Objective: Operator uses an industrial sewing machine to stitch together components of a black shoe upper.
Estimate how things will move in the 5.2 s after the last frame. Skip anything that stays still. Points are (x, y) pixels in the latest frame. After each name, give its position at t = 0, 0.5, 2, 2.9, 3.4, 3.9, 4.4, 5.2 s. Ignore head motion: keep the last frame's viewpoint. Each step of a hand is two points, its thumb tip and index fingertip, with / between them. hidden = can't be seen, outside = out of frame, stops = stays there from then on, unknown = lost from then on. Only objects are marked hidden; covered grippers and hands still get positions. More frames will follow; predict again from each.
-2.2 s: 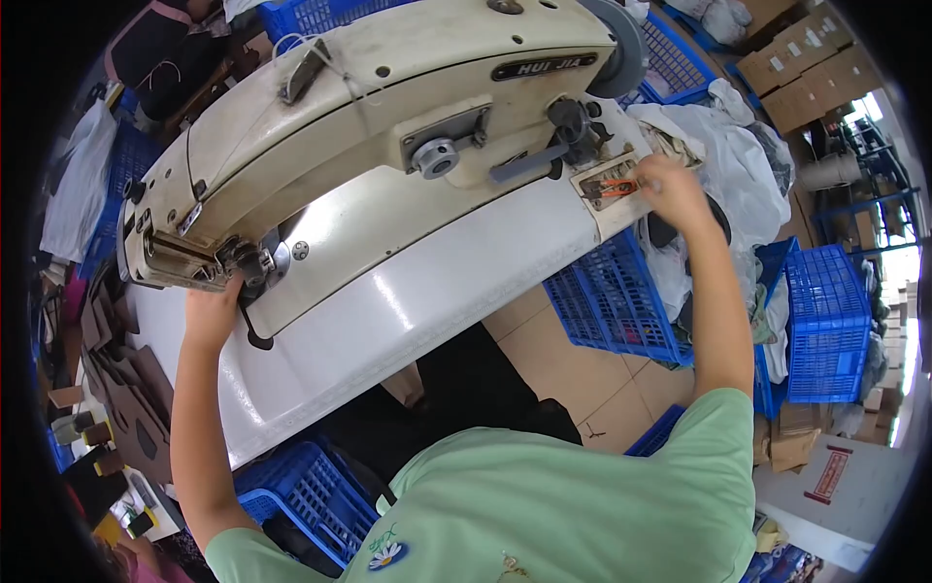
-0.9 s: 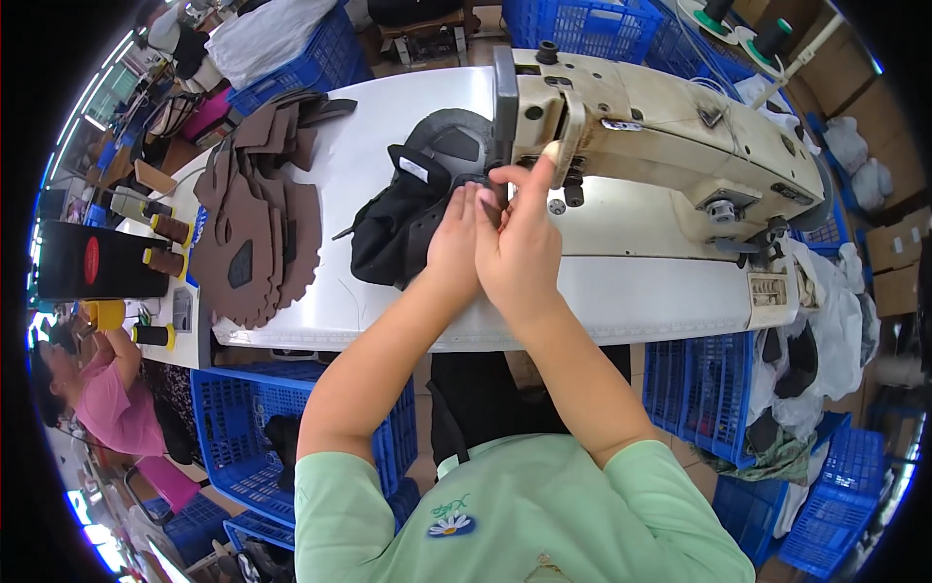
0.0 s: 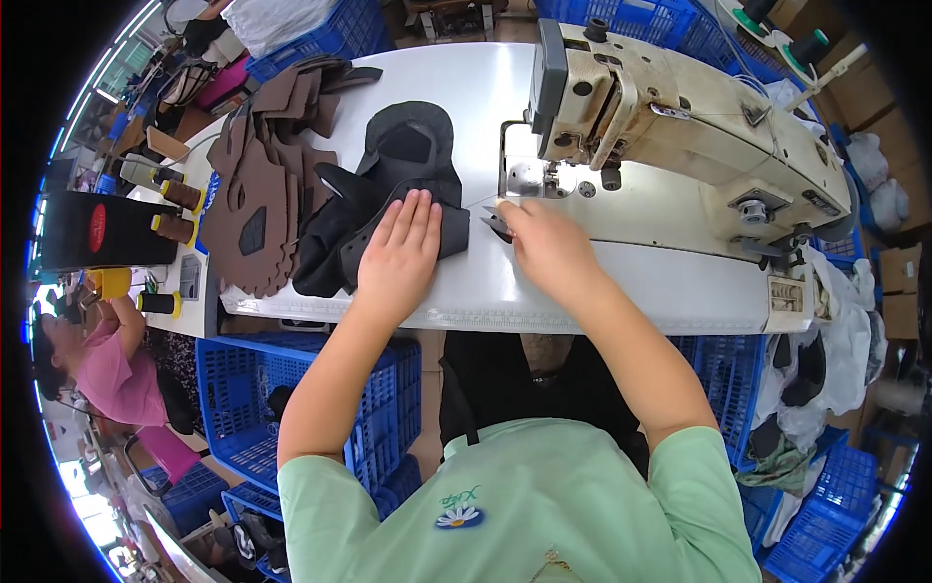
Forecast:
orange-handled thread snips: (499, 227) (479, 211) (588, 306) (545, 345) (591, 374) (555, 372) (618, 297) (468, 334)
black shoe upper: (382, 200) (384, 201) (361, 290) (373, 286) (382, 295) (401, 306) (329, 407) (311, 437)
black shoe upper: hidden hidden hidden hidden hidden hidden outside (314, 551)
left hand: (421, 255)/(434, 203) (425, 254)/(436, 203) (256, 355)/(259, 280) (245, 374)/(253, 300) (260, 385)/(255, 307) (290, 401)/(285, 319) (282, 457)/(264, 406) (310, 540)/(302, 538)
right hand: (526, 232)/(506, 204) (506, 228)/(486, 204) (575, 321)/(584, 269) (545, 360)/(522, 323) (578, 376)/(564, 343) (575, 371)/(555, 351) (623, 309)/(626, 257) (482, 307)/(467, 268)

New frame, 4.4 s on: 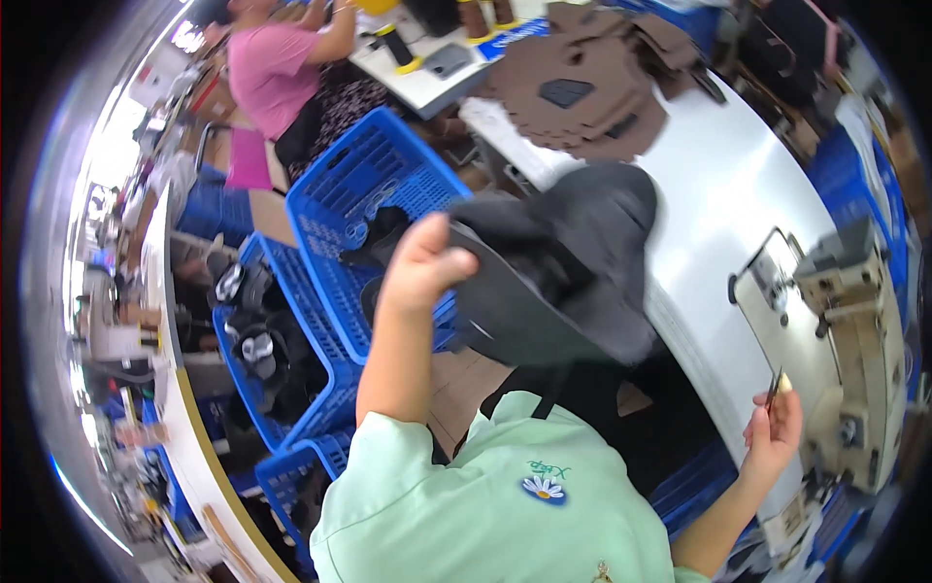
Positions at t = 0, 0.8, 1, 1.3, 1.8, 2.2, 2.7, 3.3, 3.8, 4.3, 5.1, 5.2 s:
orange-handled thread snips: (770, 399) (690, 330) (696, 349) (694, 380) (787, 510) (794, 515) stops
black shoe upper: (561, 270) (426, 269) stops
black shoe upper: (271, 360) (278, 348) (273, 340) (288, 242) (767, 438) (740, 501) (648, 472) (674, 420) (668, 462) (672, 448) (668, 454) (668, 463)
left hand: (463, 261)/(487, 206) (287, 338)/(281, 330) (250, 336)/(248, 331) (235, 277)/(239, 253) (668, 321)/(694, 277) (716, 392)/(736, 391) (711, 443)/(729, 445) (616, 353)/(647, 325) (656, 385)/(689, 380) (656, 375)/(681, 369) (661, 390)/(697, 387) (668, 395)/(700, 396)
right hand: (755, 411)/(781, 382) (696, 322)/(708, 288) (702, 349)/(717, 318) (704, 381)/(707, 357) (784, 508)/(794, 498) (758, 431)/(764, 408) (653, 455)/(652, 418) (662, 431)/(670, 401) (661, 473)/(666, 444) (658, 450)/(654, 425) (639, 436)/(624, 420) (637, 418)/(624, 402)

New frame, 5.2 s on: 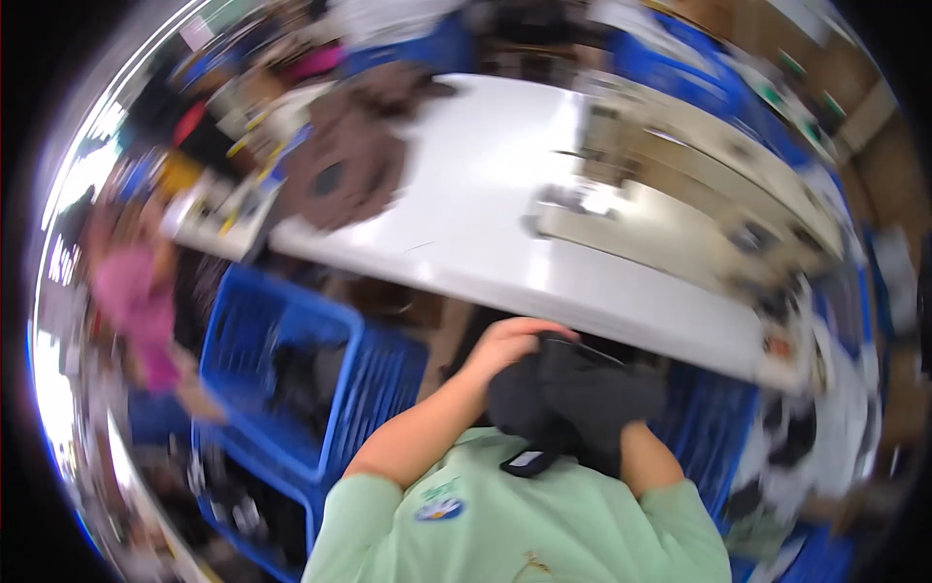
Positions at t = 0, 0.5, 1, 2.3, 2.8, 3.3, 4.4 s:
black shoe upper: (574, 401) (561, 322) (555, 331) (550, 314) (543, 319) (513, 348) (497, 357)
curved black fabric strip: hidden (811, 431) (802, 429) (756, 346) (651, 354) (608, 361) (613, 362)
left hand: (530, 349)/(563, 330) (565, 316)/(584, 322) (551, 321)/(568, 324) (485, 256)/(510, 252) (473, 293)/(489, 269) (456, 266)/(507, 281) (505, 316)/(513, 309)
right hand: (540, 385)/(523, 380) (780, 434)/(773, 433) (797, 444)/(801, 456) (735, 389)/(744, 370) (635, 374)/(651, 346) (601, 360)/(617, 346) (579, 366)/(592, 358)

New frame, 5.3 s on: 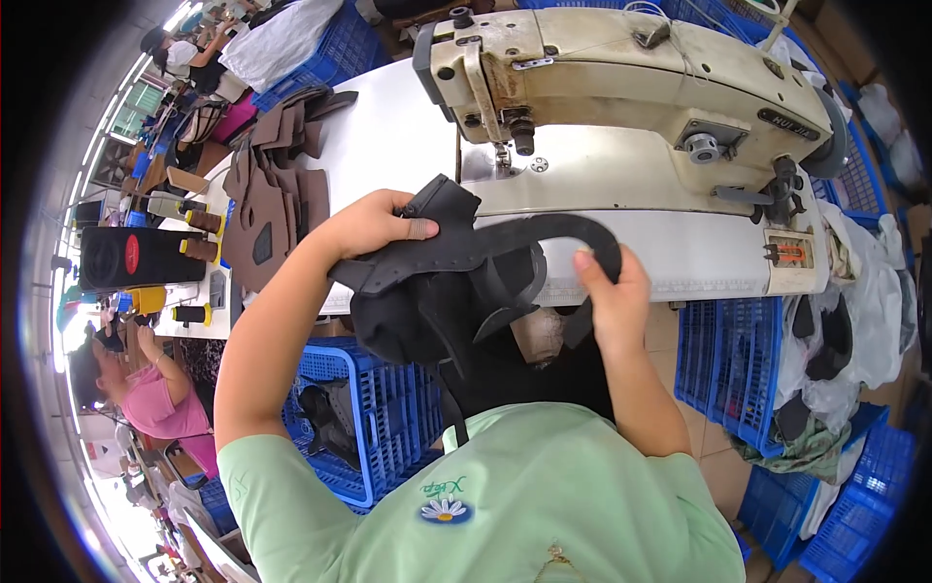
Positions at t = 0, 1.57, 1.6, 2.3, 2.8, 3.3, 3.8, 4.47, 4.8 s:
black shoe upper: (434, 284) (439, 263) (442, 265) (443, 264) (450, 267) (451, 263) (455, 266) (482, 269) (480, 268)
curved black fabric strip: (585, 233) (480, 317) (482, 319) (483, 314) (486, 311) (482, 315) (611, 268) (620, 237) (573, 256)
left hand: (438, 232)/(437, 229) (442, 201)/(429, 206) (443, 201)/(429, 206) (452, 196)/(422, 213) (464, 199)/(429, 211) (466, 196)/(440, 202) (473, 198)/(441, 209) (486, 197)/(455, 205) (488, 199)/(456, 210)
right hand: (578, 256)/(581, 252) (501, 315)/(501, 286) (501, 315)/(501, 287) (503, 309)/(499, 288) (509, 306)/(502, 278) (509, 306)/(504, 281) (600, 282)/(608, 265) (622, 234)/(625, 202) (555, 248)/(565, 228)

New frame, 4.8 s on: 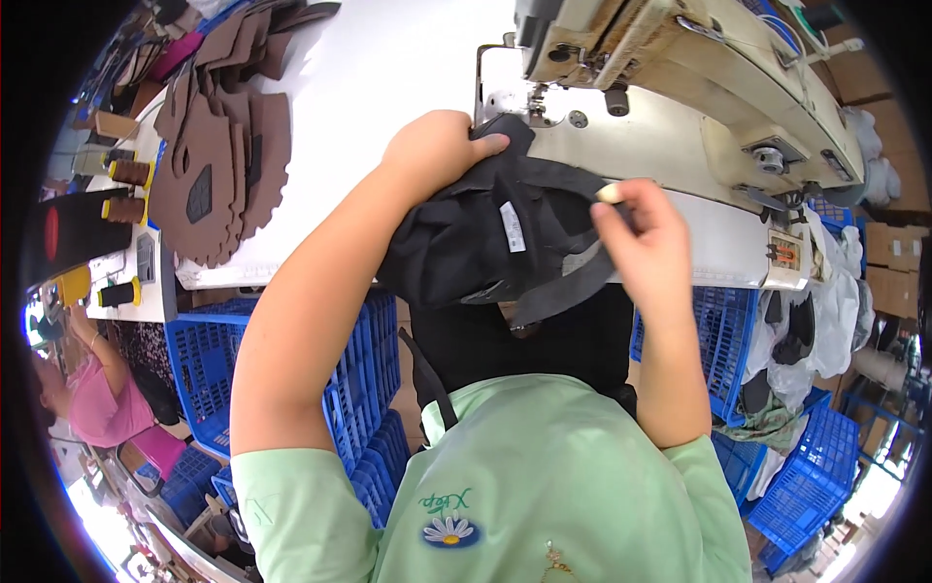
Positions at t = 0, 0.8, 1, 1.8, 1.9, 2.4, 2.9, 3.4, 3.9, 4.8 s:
black shoe upper: (484, 226) (461, 223) (457, 217) (442, 228) (441, 227) (451, 231) (461, 219) (473, 206) (479, 202) (484, 206)
curved black fabric strip: (613, 230) (551, 254) (544, 260) (546, 229) (548, 228) (563, 238) (618, 252) (583, 243) (591, 239) (580, 249)
right hand: (594, 219)/(605, 197) (538, 218)/(554, 205) (536, 216)/(548, 201) (532, 218)/(554, 205) (532, 219)/(554, 206) (542, 220)/(563, 218) (601, 196)/(609, 183) (565, 173)/(570, 163) (555, 158)/(568, 143) (559, 146)/(569, 134)

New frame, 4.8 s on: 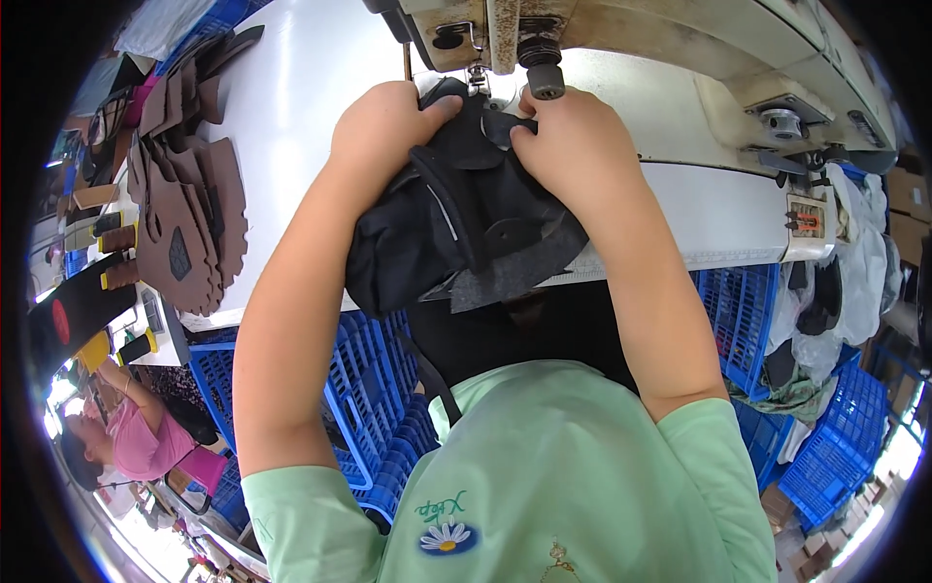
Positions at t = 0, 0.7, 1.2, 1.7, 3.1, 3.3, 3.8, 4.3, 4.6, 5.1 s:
black shoe upper: (449, 211) (452, 209) (457, 211) (462, 211) (463, 194) stops
curved black fabric strip: (561, 246) (549, 249) (554, 249) (566, 241) (574, 214) stops
right hand: (521, 130)/(533, 113) (522, 120)/(520, 109) (520, 124)/(515, 110) (518, 122)/(526, 118) (520, 104)/(515, 85) stops

